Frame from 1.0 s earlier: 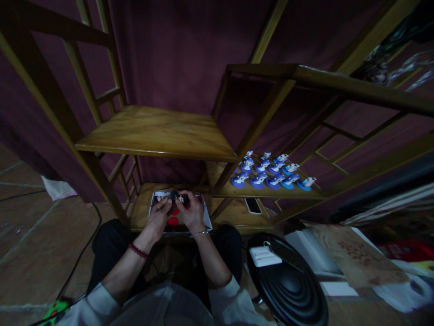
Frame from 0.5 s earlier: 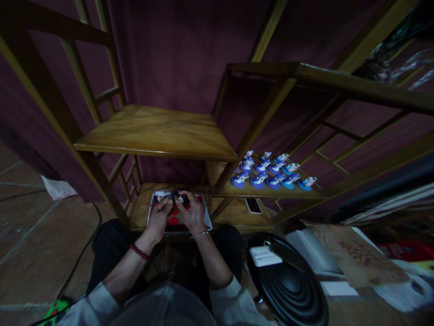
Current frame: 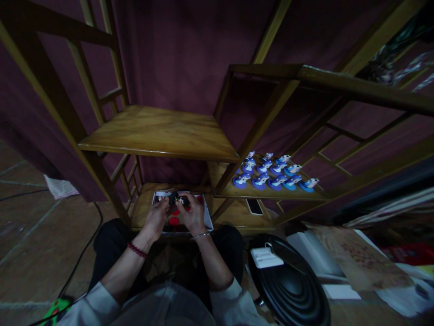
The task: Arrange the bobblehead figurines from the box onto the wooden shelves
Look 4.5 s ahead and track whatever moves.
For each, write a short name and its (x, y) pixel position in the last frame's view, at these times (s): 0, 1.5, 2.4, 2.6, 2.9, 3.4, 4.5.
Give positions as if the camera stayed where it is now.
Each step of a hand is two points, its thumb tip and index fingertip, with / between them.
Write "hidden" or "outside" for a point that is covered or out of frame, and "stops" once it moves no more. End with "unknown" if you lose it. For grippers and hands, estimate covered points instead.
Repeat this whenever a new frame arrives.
left hand: (171, 198)/(173, 199) (174, 201)/(175, 202) (175, 201)/(178, 201) (173, 200)/(175, 199) (173, 202)/(174, 199) (171, 204)/(172, 198) (171, 208)/(173, 201)

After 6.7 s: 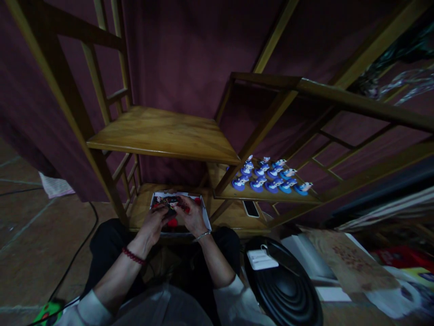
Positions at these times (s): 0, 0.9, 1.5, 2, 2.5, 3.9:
black-haired bobblehead figurine in dark outfit: (173, 201) (172, 201) (171, 201) (169, 197) (166, 196) (167, 122)
black round figurine base: (170, 210) (171, 211) (170, 210) (168, 208) (166, 209) (167, 138)
left hand: (169, 209)/(170, 205) (172, 206)/(169, 204) (172, 206)/(171, 200) (171, 216)/(173, 196) (166, 220)/(166, 198) (165, 143)/(169, 130)
right hand: (175, 207)/(176, 196) (175, 206)/(174, 200) (171, 214)/(172, 200) (169, 215)/(173, 192) (164, 217)/(169, 186) (163, 144)/(165, 125)

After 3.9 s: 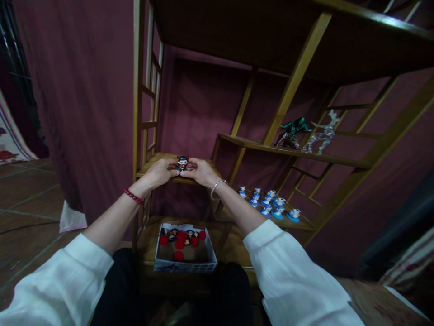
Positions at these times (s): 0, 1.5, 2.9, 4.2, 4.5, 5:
black-haired bobblehead figurine in dark outfit: (182, 163) (171, 150) hidden (167, 151) stops
black round figurine base: (182, 171) (171, 157) hidden (166, 157) stops
left hand: (181, 174)/(183, 167) (174, 161)/(170, 163) (174, 160)/(168, 158) stops
right hand: (179, 175)/(181, 165) (169, 156)/(172, 151) unknown

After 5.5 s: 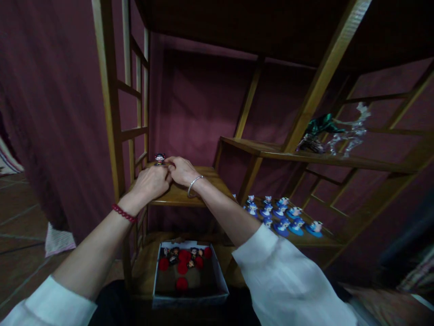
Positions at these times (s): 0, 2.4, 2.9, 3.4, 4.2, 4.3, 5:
left hand: (170, 175)/(167, 177) (173, 283)/(180, 274) (174, 279)/(181, 270) (175, 275)/(182, 271) (177, 279)/(181, 276) (177, 279)/(181, 276) (171, 289)/(174, 283)
right hand: (170, 166)/(164, 163) (190, 291)/(183, 278) (190, 287)/(183, 279) (185, 280)/(181, 270) (181, 281)/(176, 275) stops

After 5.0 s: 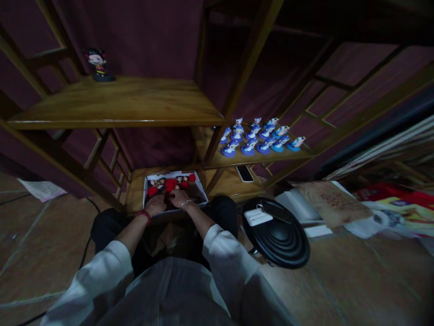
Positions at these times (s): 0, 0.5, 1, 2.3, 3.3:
right hand: (169, 199)/(167, 197) (170, 197)/(167, 196) (171, 197)/(167, 197) (171, 197)/(168, 195) (178, 192)/(178, 189)

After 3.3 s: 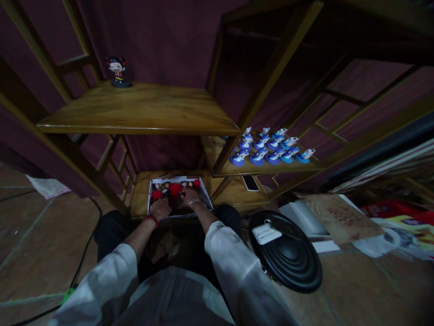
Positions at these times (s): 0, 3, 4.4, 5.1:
left hand: (169, 208)/(168, 204) (174, 201)/(176, 199) (169, 196)/(171, 189) (169, 195)/(170, 188)

